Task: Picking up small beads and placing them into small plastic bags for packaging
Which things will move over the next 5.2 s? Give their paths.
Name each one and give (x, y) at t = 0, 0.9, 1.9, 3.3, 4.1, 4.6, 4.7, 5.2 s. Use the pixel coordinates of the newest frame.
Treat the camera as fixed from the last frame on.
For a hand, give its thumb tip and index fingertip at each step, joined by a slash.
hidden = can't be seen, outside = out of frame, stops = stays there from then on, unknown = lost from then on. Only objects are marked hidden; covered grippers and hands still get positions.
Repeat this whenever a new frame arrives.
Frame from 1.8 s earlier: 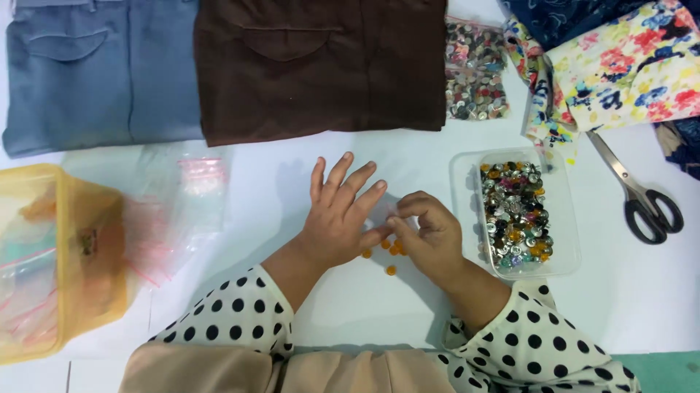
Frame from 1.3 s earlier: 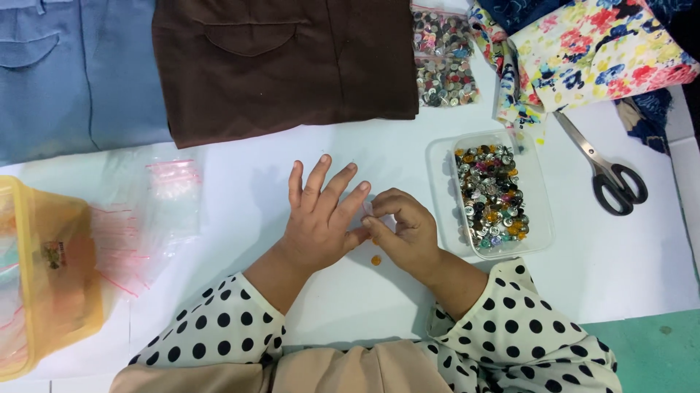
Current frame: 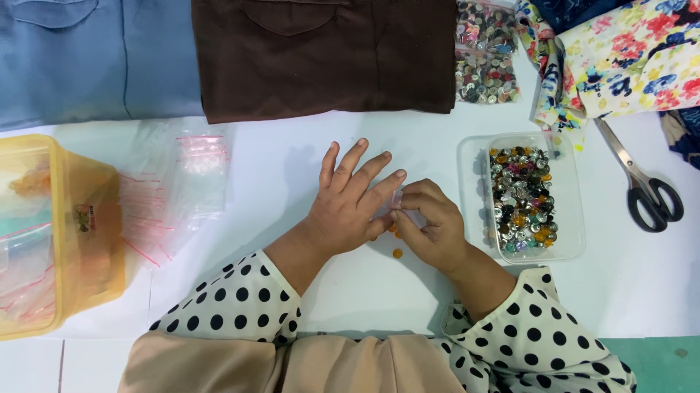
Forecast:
small clear zip bag: (394, 204) (395, 207) (399, 214) (395, 209) (395, 209) (398, 210) (393, 207) (374, 193)
left hand: (399, 205)/(405, 172) (401, 206)/(404, 177) (400, 210)/(406, 180) (401, 210)/(410, 183) (396, 207)/(407, 187) (396, 205)/(404, 190) (393, 206)/(401, 185) (384, 198)/(387, 170)
right hand: (396, 209)/(393, 211) (391, 215)/(392, 212) (392, 210)/(397, 211) (397, 206)/(400, 209) (402, 198)/(401, 207) (404, 193)/(403, 200) (405, 194)/(406, 189) (409, 238)/(407, 223)

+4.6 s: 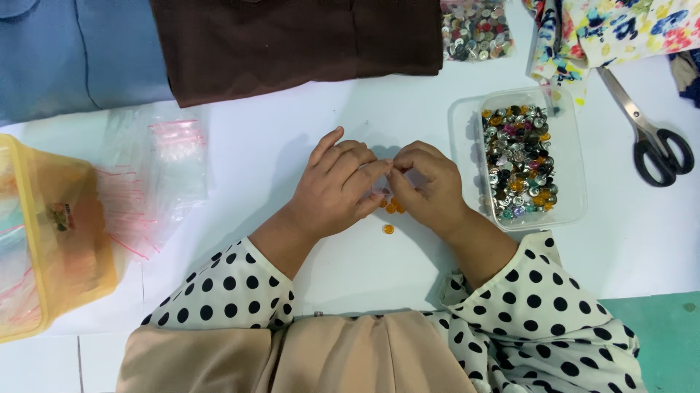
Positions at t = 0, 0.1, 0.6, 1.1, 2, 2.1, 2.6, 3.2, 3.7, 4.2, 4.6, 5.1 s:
small clear zip bag: (385, 183) (380, 181) (359, 167) (364, 174) (338, 152) (344, 157) (349, 163) (378, 200) (347, 160) (358, 172) (376, 195) (346, 162)
orange bead: (388, 228) (388, 228) (388, 228) (388, 228) (388, 229) (390, 230) (392, 214) (395, 190) hidden hidden hidden hidden
orange bead: hidden (401, 208) (398, 206) (405, 178) hidden hidden hidden hidden hidden hidden hidden hidden
orange bead: hidden hidden hidden hidden (370, 202) (370, 202) (370, 202) (370, 201) (370, 201) (380, 196) (390, 191) hidden
left hand: (383, 179)/(390, 162) (381, 179)/(386, 156) (371, 172)/(370, 141) (377, 179)/(378, 149) (359, 163)/(342, 122) (364, 169)/(349, 126) (369, 177)/(358, 136) (400, 210)/(399, 172) (370, 174)/(354, 130) (380, 184)/(368, 144) (393, 204)/(393, 166) (373, 176)/(354, 129)
right hand: (391, 165)/(391, 173) (392, 166)/(393, 160) (401, 212)/(398, 196) (407, 180)/(403, 170) (385, 225)/(388, 213) (386, 230)/(384, 218) (388, 227)/(385, 222) (392, 201)/(390, 193) (374, 206)/(373, 196) (381, 199)/(380, 198) (396, 194)/(394, 187) (357, 215)/(350, 205)

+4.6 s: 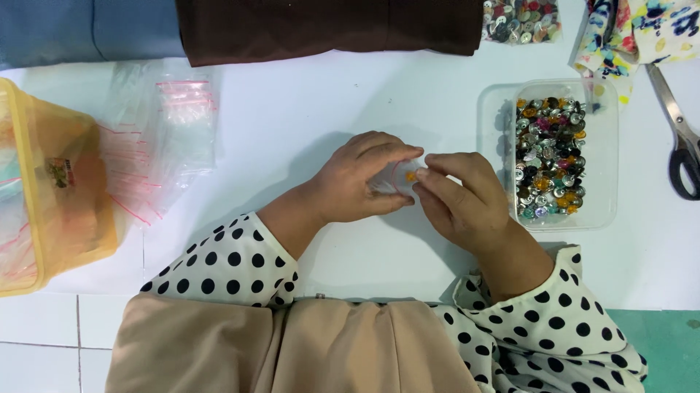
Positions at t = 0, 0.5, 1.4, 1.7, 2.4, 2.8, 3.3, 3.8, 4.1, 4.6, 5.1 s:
small clear zip bag: (395, 178) (367, 139) (396, 174) (331, 106) (356, 126) (395, 176) (353, 125) (365, 136) (393, 172) (401, 179) (401, 167)
orange bead: (374, 199) (374, 199) (374, 199) (374, 199) (406, 185) (429, 175) hidden hidden hidden hidden hidden
orange bead: (365, 195) (365, 195) (365, 195) (365, 195) hidden hidden hidden hidden (422, 172) hidden hidden
left hand: (412, 189)/(418, 149) (394, 158)/(379, 104) (411, 193)/(417, 145) (355, 116)/(331, 65) (380, 141)/(367, 92) (410, 191)/(416, 147) (381, 140)/(363, 87) (388, 158)/(379, 104) (407, 191)/(413, 142) (402, 185)/(413, 142) (399, 170)/(402, 155)
right hand: (417, 180)/(417, 171) (371, 197)/(366, 187) (428, 174)/(425, 179) (397, 187)/(392, 178) (382, 196)/(367, 194) (427, 182)/(424, 188) (370, 202)/(362, 200) (409, 180)/(393, 179) (422, 177)/(417, 182) (393, 182)/(402, 169) (417, 176)/(416, 167)

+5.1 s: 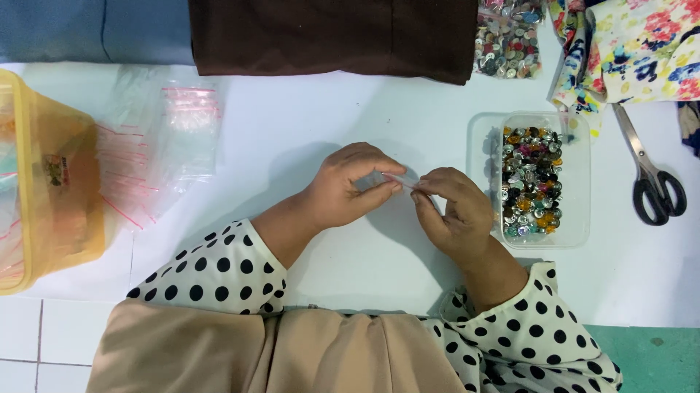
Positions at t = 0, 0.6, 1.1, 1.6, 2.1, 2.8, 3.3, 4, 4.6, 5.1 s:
small clear zip bag: (402, 181) (394, 164) (383, 191) (387, 189) (385, 186) (384, 183) (382, 184) (388, 176) (356, 257) (259, 283)
left hand: (400, 184)/(404, 170) (383, 167)/(383, 177) (359, 214)/(359, 204) (346, 239)/(365, 212) (350, 236)/(361, 211) (349, 231)/(359, 215) (345, 227)/(353, 215) (363, 210)/(359, 200) (308, 303)/(311, 288) (118, 374)/(137, 355)
right hand: (417, 190)/(417, 182) (403, 179)/(397, 177) (393, 203)/(392, 199) (388, 218)/(384, 210) (378, 216)/(373, 211) (375, 231)/(372, 219) (387, 232)/(384, 219) (382, 226)/(380, 214) (350, 278)/(348, 275) (208, 323)/(209, 317)

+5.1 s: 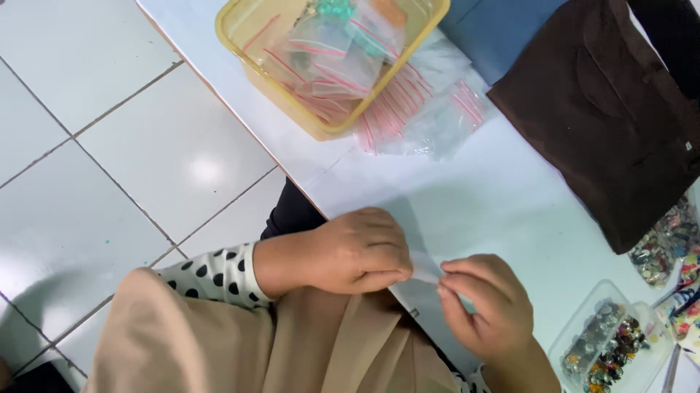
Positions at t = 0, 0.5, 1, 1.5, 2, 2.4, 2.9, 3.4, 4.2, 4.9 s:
small clear zip bag: (424, 271) (404, 154) (382, 29) hidden hidden hidden hidden hidden hidden hidden
left hand: (407, 275)/(404, 267) (383, 28)/outside (398, 262)/(405, 238) (474, 301)/(481, 289) (521, 337)/(537, 334) (517, 332)/(536, 331) (520, 326)/(528, 321) (520, 324)/(530, 319) (517, 323)/(527, 319) (526, 325)/(532, 321)
right hand: (445, 284)/(443, 279) (426, 50)/(432, 37) (429, 257)/(431, 250) (505, 303)/(508, 308) (656, 363)/(662, 350) (598, 349)/(609, 346) (593, 348)/(604, 344) (617, 347)/(619, 329) (609, 350)/(613, 337) (622, 359)/(625, 354)

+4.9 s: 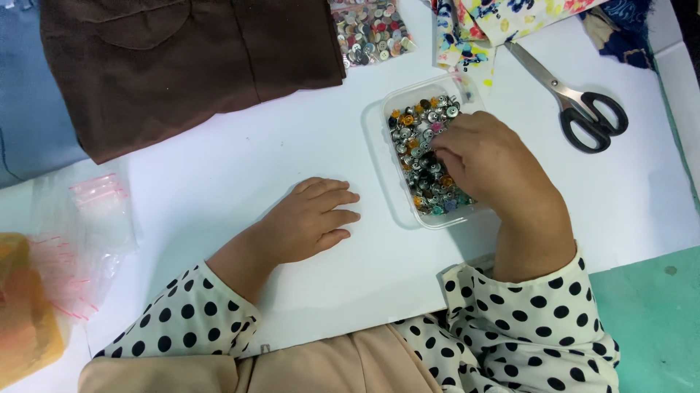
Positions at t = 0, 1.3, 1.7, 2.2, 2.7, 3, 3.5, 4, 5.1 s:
pink bead: hidden hidden hidden hidden hidden (434, 147) (384, 181) (407, 172) hidden
left hand: (348, 233)/(354, 219) (428, 141)/(427, 142) (428, 158)/(426, 148) (429, 154)/(427, 148) (427, 144)/(431, 139) (430, 146)/(431, 142) (379, 183)/(380, 180) (402, 170)/(404, 166) (419, 168)/(430, 168)
right hand: (436, 151)/(432, 145) (471, 112)/(459, 111) (469, 113)/(458, 115) (464, 117)/(454, 116) (466, 117)/(453, 117) (463, 116)/(451, 117) (444, 128)/(427, 131) (439, 133)/(430, 131) (447, 181)/(460, 176)

